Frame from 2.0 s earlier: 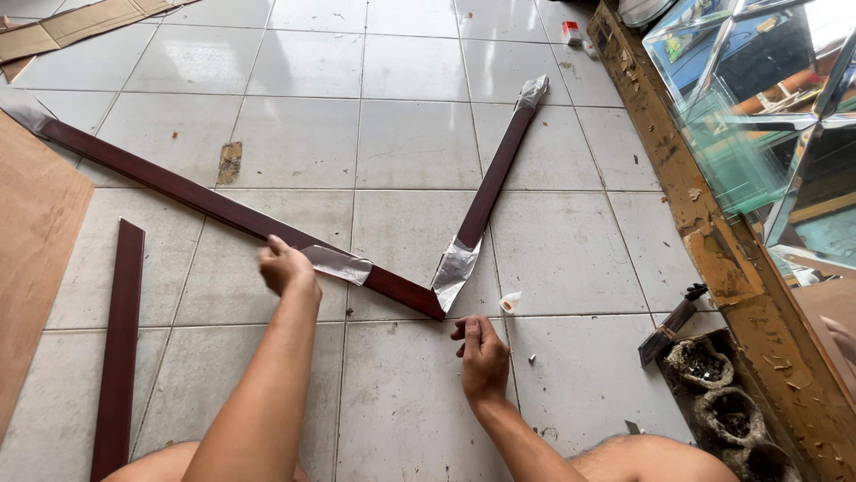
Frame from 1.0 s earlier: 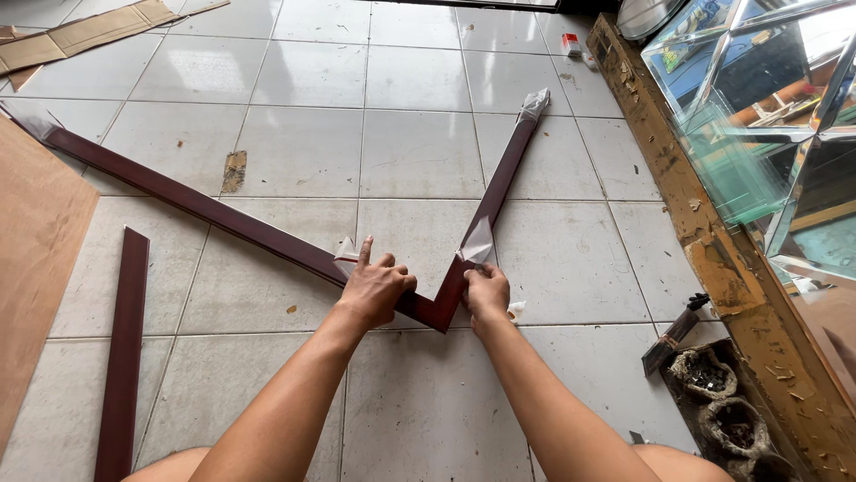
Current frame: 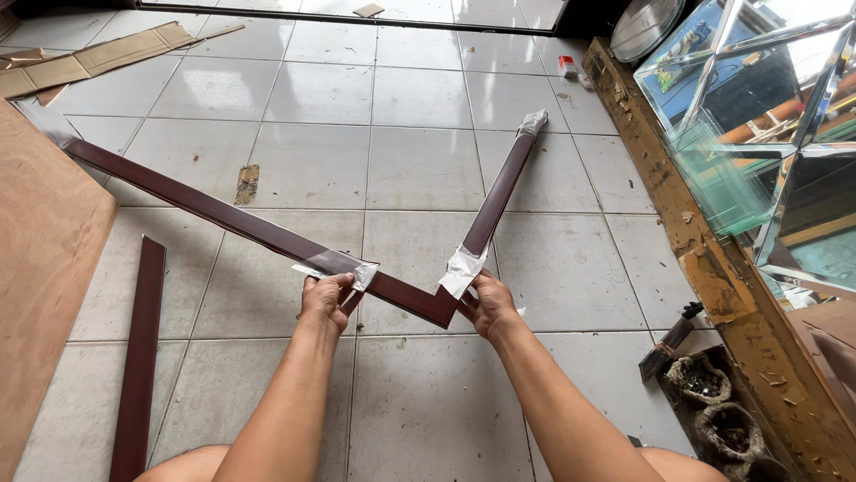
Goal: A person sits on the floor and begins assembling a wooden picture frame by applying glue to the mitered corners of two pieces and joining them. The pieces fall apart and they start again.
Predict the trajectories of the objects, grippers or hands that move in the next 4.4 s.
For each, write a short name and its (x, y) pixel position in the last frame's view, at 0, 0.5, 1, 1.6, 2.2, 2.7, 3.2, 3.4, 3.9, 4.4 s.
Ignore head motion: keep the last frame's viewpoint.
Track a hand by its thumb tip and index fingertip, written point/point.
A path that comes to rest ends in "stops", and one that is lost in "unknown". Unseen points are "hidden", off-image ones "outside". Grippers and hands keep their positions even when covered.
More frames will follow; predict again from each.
long dark red frame piece with plastic wrap: (233, 218) (235, 200) (240, 110) (311, 68) (345, 80) (357, 82) (361, 81) stops
short dark red frame piece with plastic wrap: (495, 205) (505, 186) (602, 136) (608, 377) (550, 420) stops
left hand: (362, 278)/(333, 270) (356, 266)/(329, 254) (353, 226)/(329, 196) (404, 217)/(378, 187) (416, 229)/(391, 161) (417, 233)/(389, 160) (421, 234)/(400, 163) stops
right hand: (456, 277)/(463, 265) (458, 271)/(468, 256) (469, 265)/(482, 247) (468, 331)/(492, 330) (474, 362)/(473, 344) (478, 375)/(477, 348) (481, 376)/(478, 349) (477, 377)/(476, 347) (485, 389)/(475, 350) (484, 388)/(474, 351)

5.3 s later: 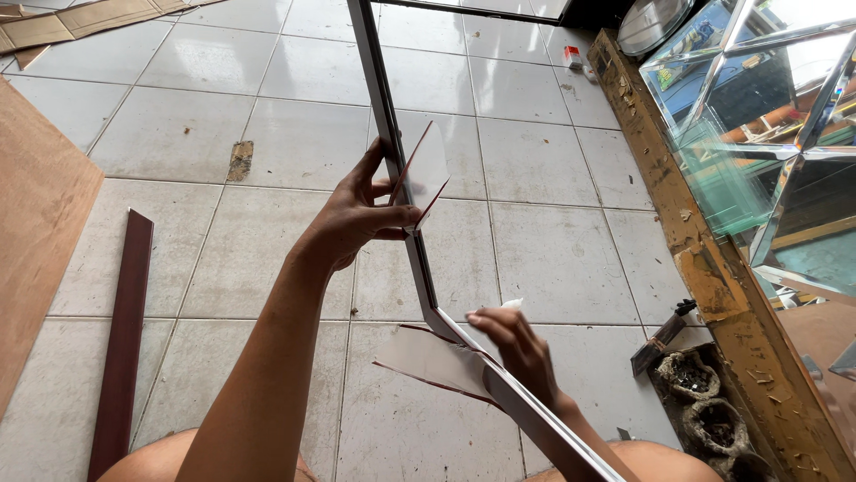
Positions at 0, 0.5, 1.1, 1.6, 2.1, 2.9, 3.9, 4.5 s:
long dark red frame piece with plastic wrap: (368, 51) (369, 47) (366, 44) (367, 44) (369, 43) (367, 43) (368, 241) (300, 244)
small white glue bottle: (512, 305) (510, 299) (478, 304) (475, 304) (474, 302) (472, 301) (572, 247) (556, 293)
left hand: (423, 225)/(405, 146) (420, 228)/(385, 143) (419, 227)/(385, 142) (418, 226)/(383, 141) (418, 227)/(385, 142) (418, 227)/(389, 141) (380, 240)/(354, 211) (312, 221)/(293, 231)
right hand: (486, 350)/(483, 326) (503, 308)/(506, 303) (476, 319)/(472, 317) (468, 321)/(465, 318) (468, 318)/(458, 309) (472, 315)/(458, 307) (571, 258)/(565, 249) (549, 307)/(574, 288)

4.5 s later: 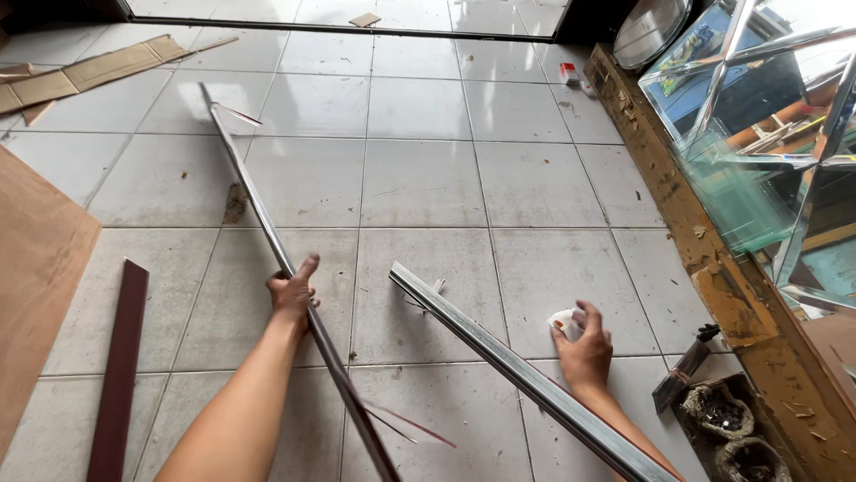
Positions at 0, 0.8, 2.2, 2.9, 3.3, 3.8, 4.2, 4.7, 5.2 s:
long dark red frame piece with plastic wrap: (296, 284) (287, 256) (292, 245) (250, 232) stops
short dark red frame piece with plastic wrap: (538, 386) (586, 165) (492, 240) (513, 229) (509, 225) stops
left hand: (308, 259)/(290, 270) (431, 276)/(425, 253) (445, 433)/(446, 397) (438, 368)/(443, 326) stops
right hand: (559, 336)/(584, 315) (486, 223)/(494, 255) (476, 353)/(469, 342) (460, 310)/(460, 301) (460, 308)/(458, 300) (458, 325)/(457, 305) (457, 323)/(454, 304) (458, 325)/(451, 312) (460, 327)/(453, 313)

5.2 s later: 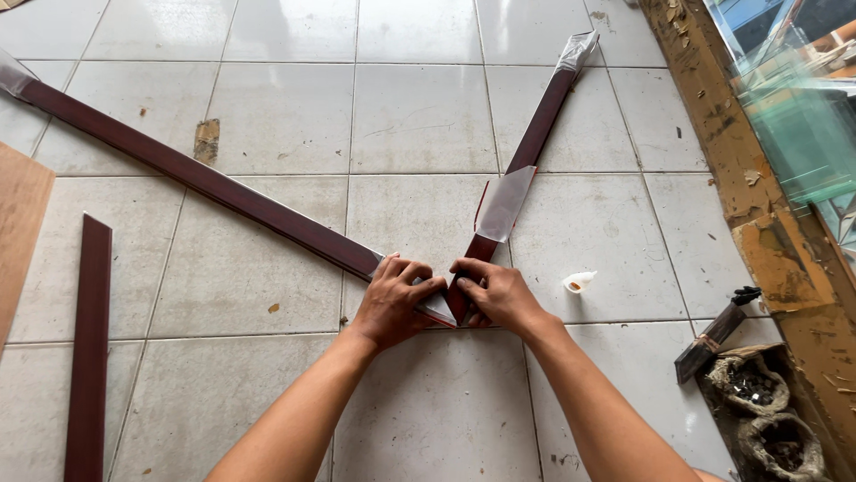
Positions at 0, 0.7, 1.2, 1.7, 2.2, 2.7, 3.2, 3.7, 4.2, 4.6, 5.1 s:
left hand: (441, 329)/(447, 291) (445, 321)/(449, 285) (446, 319)/(445, 279) (421, 296)/(432, 290) (449, 322)/(441, 286) (449, 321)/(439, 286) (452, 319)/(448, 281) (448, 318)/(442, 280) (450, 310)/(445, 273) (453, 315)/(447, 275) (468, 329)/(442, 265)
right hand: (461, 290)/(454, 273) (459, 283)/(453, 266) (460, 284)/(454, 265) (461, 284)/(452, 267) (460, 284)/(452, 267) (460, 283)/(452, 267) (460, 279)/(460, 286) (469, 267)/(490, 295) (459, 260)/(477, 288) (457, 266)/(472, 296) (457, 277)/(471, 307)

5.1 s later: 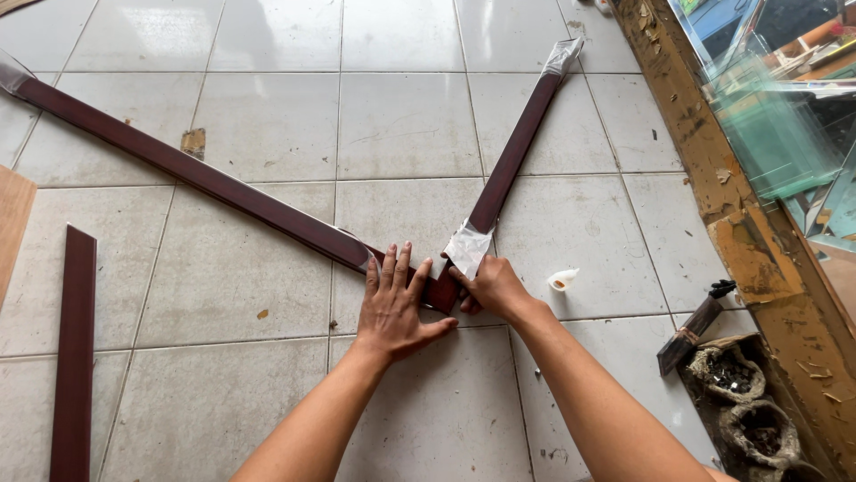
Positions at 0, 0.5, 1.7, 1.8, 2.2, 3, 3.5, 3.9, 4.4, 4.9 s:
short dark red frame piece with plastic wrap: (507, 167) (507, 167) (513, 158) (511, 160) (511, 160) (511, 160) (508, 163) (507, 162) (505, 148) (503, 151)
left hand: (457, 330)/(430, 268) (456, 325)/(429, 269) (458, 322)/(430, 267) (458, 322)/(429, 267) (459, 324)/(429, 269) (458, 323)/(430, 267) (456, 310)/(432, 265) (428, 311)/(426, 275) (427, 294)/(425, 259) (425, 296)/(429, 263)
right hand: (445, 280)/(460, 308) (446, 281)/(459, 309) (473, 265)/(451, 235) (482, 248)/(463, 237) (579, 194)/(565, 168) (545, 228)/(536, 216) (449, 275)/(442, 259) (446, 279)/(443, 261) (445, 261)/(442, 246) (451, 257)/(445, 247)

